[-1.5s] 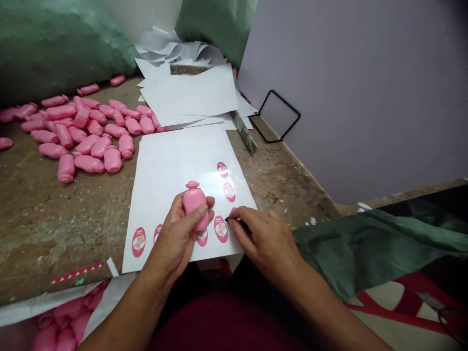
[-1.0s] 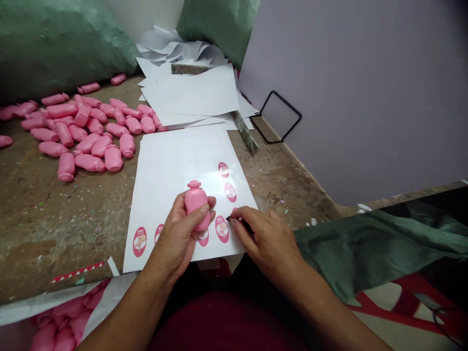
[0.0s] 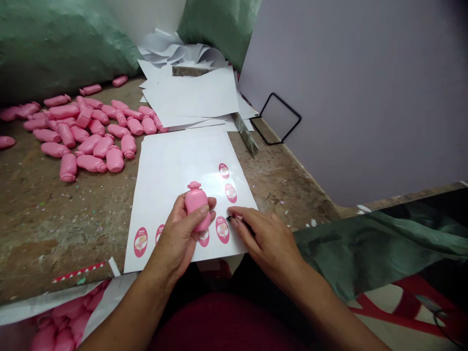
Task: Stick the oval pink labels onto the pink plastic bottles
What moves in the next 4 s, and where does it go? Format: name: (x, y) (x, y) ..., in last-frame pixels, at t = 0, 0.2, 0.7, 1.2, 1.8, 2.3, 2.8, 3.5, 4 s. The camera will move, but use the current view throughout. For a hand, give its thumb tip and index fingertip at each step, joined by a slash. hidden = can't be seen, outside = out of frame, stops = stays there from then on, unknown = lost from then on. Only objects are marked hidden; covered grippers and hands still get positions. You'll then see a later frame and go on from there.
pink plastic bottle: (197, 206) (196, 206) (197, 207) (196, 208) (210, 231) (211, 241) (205, 237) (227, 249) (227, 247)
black tweezers: (243, 223) (233, 234) (246, 230) (256, 219) (270, 233) (279, 240) (307, 234) (273, 238) (266, 235)
oval pink label: (222, 229) (222, 229) (222, 233) (229, 228) (237, 252) (246, 258) (264, 232) (243, 260) (234, 254)
left hand: (209, 203)/(200, 191) (208, 204)/(200, 191) (210, 204)/(200, 191) (211, 204)/(202, 192) (238, 233)/(217, 207) (245, 247)/(218, 218) (234, 232)/(211, 210) (217, 219)/(229, 217) (210, 218)/(234, 217)
right hand: (235, 220)/(227, 215) (230, 231)/(217, 221) (236, 229)/(229, 223) (241, 219)/(242, 227) (246, 234)/(253, 245) (251, 245)/(254, 248) (277, 228)/(269, 233) (248, 241)/(243, 213) (244, 238)/(244, 215)

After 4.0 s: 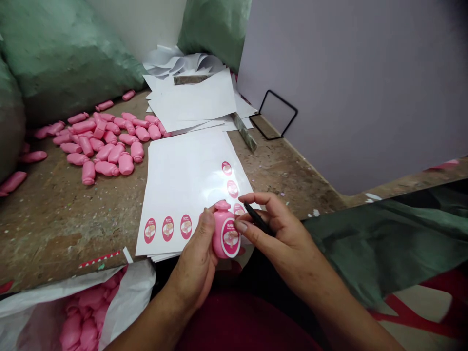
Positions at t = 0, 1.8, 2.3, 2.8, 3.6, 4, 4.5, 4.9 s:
pink plastic bottle: (224, 232) (49, 316) hidden hidden hidden hidden hidden hidden
pink plastic bottle: (107, 169) (107, 169) (109, 177) (112, 186) (184, 193) (186, 197) (186, 198) (182, 198)
black tweezers: (257, 218) hidden (237, 203) (224, 221) (226, 215) stops
left hand: (207, 206)/(231, 207) (68, 299)/(79, 272) (120, 169)/(117, 165) (113, 190)/(113, 180) (191, 193)/(191, 185) (194, 194)/(191, 189) (196, 197)/(195, 187) (191, 195)/(190, 186)

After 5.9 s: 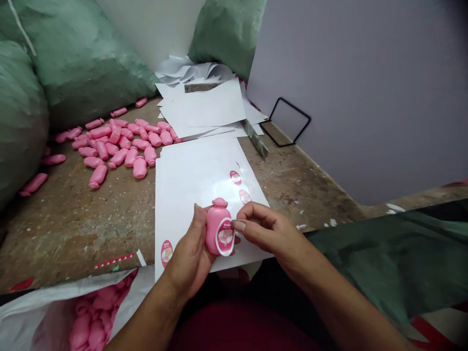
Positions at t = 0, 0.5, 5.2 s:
left hand: (203, 201)/(225, 206) (203, 204)/(229, 209) (141, 163)/(135, 160)
right hand: (230, 222)/(240, 230) (227, 224)/(241, 232) (239, 218)/(239, 219)

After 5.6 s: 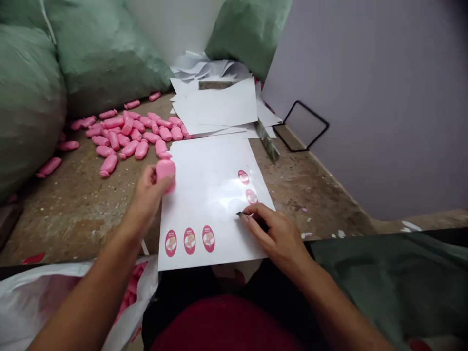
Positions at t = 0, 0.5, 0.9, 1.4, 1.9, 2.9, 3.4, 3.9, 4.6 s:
pink plastic bottle: (166, 174) (206, 191) (207, 193) (208, 194) (208, 194) (207, 193) (207, 193) (205, 192) (224, 217)
black tweezers: (250, 218) (239, 223) (239, 221) (236, 220) (237, 220) (238, 220) (242, 221) hidden hidden
oval pink label: (208, 239) (208, 239) (208, 239) (208, 239) (208, 239) (208, 239) (208, 239) (223, 226) (231, 227)
left hand: (174, 176)/(170, 172) (214, 190)/(210, 186) (213, 190)/(211, 186) (214, 193)/(213, 187) (214, 192)/(212, 187) (213, 191)/(212, 187) (212, 191)/(213, 186) (209, 188)/(209, 185) (206, 192)/(233, 196)
right hand: (245, 216)/(244, 218) (232, 218)/(231, 221) (233, 217)/(234, 220) (230, 216)/(231, 221) (231, 216)/(233, 221) (232, 215)/(233, 219) (233, 216)/(233, 219) (229, 215)/(242, 225) (238, 213)/(240, 217)

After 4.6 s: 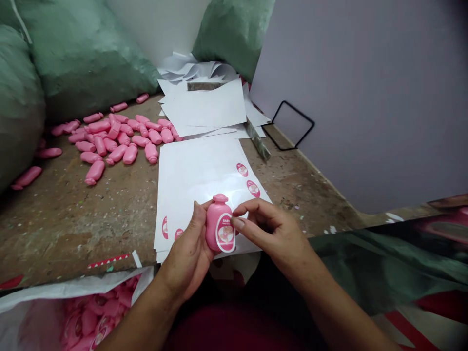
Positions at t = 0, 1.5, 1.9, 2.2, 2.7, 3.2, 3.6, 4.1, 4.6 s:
pink plastic bottle: (219, 223) (219, 223) (153, 268) hidden hidden hidden hidden hidden hidden
pink plastic bottle: (95, 173) (95, 173) (95, 173) (95, 173) (107, 174) (178, 204) (199, 211) (188, 209) (189, 209)
oval pink label: (226, 233) (220, 227) (150, 275) hidden hidden hidden hidden hidden hidden
left hand: (199, 198)/(226, 200) (238, 242)/(223, 202) (152, 264)/(168, 247) (76, 215)/(75, 206) (116, 170)/(108, 170) (176, 208)/(178, 204) (200, 208)/(200, 202) (191, 199)/(181, 193) (188, 198)/(182, 193)
right hand: (233, 218)/(235, 221) (251, 211)/(251, 214) (248, 210)/(249, 212) unknown

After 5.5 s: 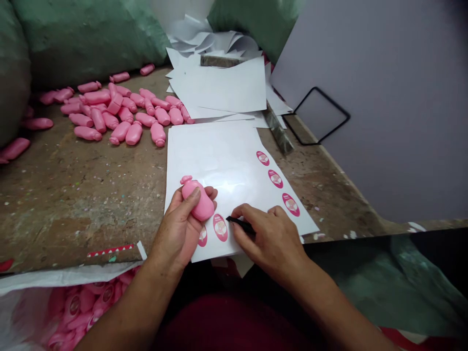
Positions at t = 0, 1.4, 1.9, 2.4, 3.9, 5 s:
pink plastic bottle: (197, 199) (235, 227) (236, 227) (230, 221) hidden hidden
pink plastic bottle: (88, 134) (88, 134) (88, 134) (88, 134) (87, 138) (196, 190)
black tweezers: (242, 224) hidden hidden hidden (252, 212) (225, 218)
oval pink label: (220, 227) (244, 241) (245, 243) (239, 230) hidden hidden
left hand: (201, 188)/(195, 183) (219, 199)/(245, 200) (239, 211)/(244, 201) (256, 241)/(236, 197) (114, 154)/(110, 144) (202, 189)/(199, 182)
right hand: (235, 220)/(234, 220) (251, 227)/(262, 237) (249, 227)/(262, 238) (261, 217)/(274, 229) (241, 211)/(240, 215) (218, 213)/(218, 217)

